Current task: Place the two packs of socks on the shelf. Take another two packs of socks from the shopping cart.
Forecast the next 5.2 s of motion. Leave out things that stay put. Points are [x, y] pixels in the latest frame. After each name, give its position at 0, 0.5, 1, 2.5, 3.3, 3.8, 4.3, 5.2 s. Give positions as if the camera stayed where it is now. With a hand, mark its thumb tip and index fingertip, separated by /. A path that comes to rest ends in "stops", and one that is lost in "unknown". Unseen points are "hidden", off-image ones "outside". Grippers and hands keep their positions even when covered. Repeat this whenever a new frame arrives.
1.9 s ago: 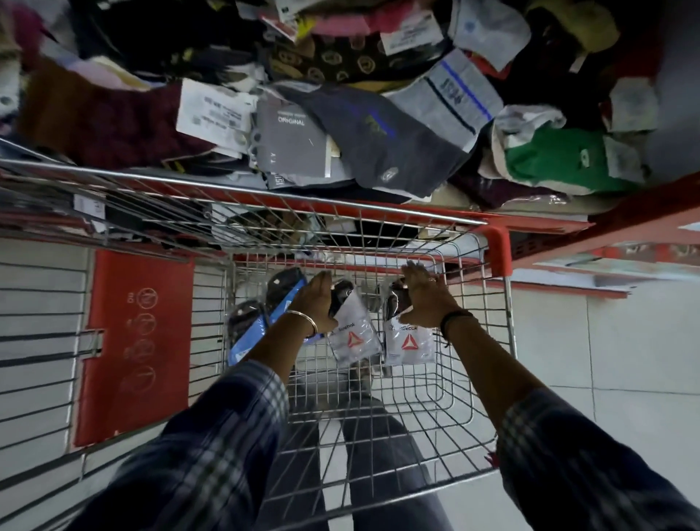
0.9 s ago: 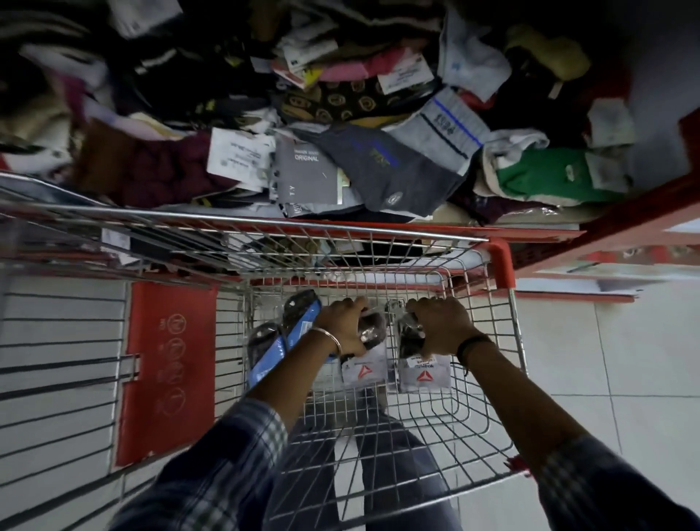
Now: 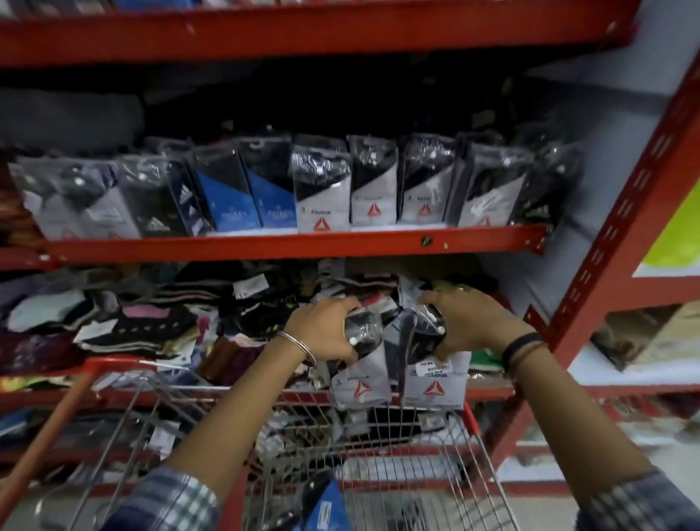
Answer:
grey Reebok sock pack: [360, 360] [380, 216] [379, 187] [377, 196] [387, 192] [380, 188] stops
grey Reebok sock pack: [435, 359] [463, 248] [460, 198] [429, 184] [434, 184] [438, 191] stops
blue Jockey sock pack: [282, 523] [282, 523] [282, 523] [282, 523] [282, 523] [282, 523] [282, 523] outside
blue Jockey sock pack: [325, 507] [325, 507] [325, 507] [325, 507] [325, 507] [325, 507] [325, 507] [325, 523]
left hand: [358, 362]/[360, 307] [380, 217]/[373, 149] [376, 172]/[389, 130] [375, 188]/[379, 148] [380, 195]/[382, 160] [304, 331]/[304, 315] [273, 488]/[276, 466] outside
right hand: [434, 362]/[418, 306] [461, 252]/[447, 183] [458, 198]/[456, 127] [425, 183]/[429, 140] [423, 211]/[423, 165] [337, 345]/[340, 320] [304, 467]/[302, 455] [320, 520]/[322, 488]

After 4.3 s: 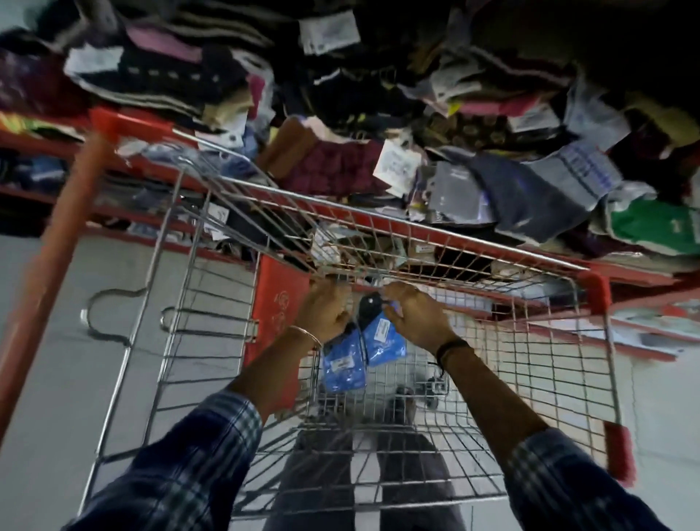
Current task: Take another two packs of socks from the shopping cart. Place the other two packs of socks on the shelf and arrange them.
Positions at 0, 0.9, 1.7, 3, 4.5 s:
blue Jockey sock pack: [342, 359] [342, 365] [357, 314] hidden outside
blue Jockey sock pack: [381, 331] [386, 344] [431, 320] hidden outside
left hand: [343, 310]/[346, 289] [335, 356]/[337, 335] [341, 315]/[348, 271] unknown
right hand: [385, 304]/[381, 290] [378, 337]/[379, 307] [432, 320]/[424, 272] unknown

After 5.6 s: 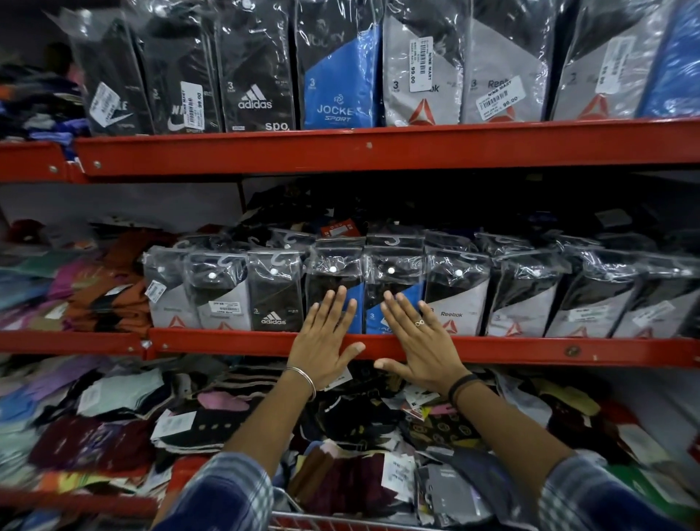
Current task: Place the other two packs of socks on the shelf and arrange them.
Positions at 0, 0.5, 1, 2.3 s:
left hand: [361, 338]/[347, 295] [411, 357]/[400, 306] [478, 347]/[463, 298] [568, 348]/[572, 305]
right hand: [373, 356]/[387, 302] [428, 355]/[437, 304] [480, 351]/[489, 297] [592, 336]/[592, 296]

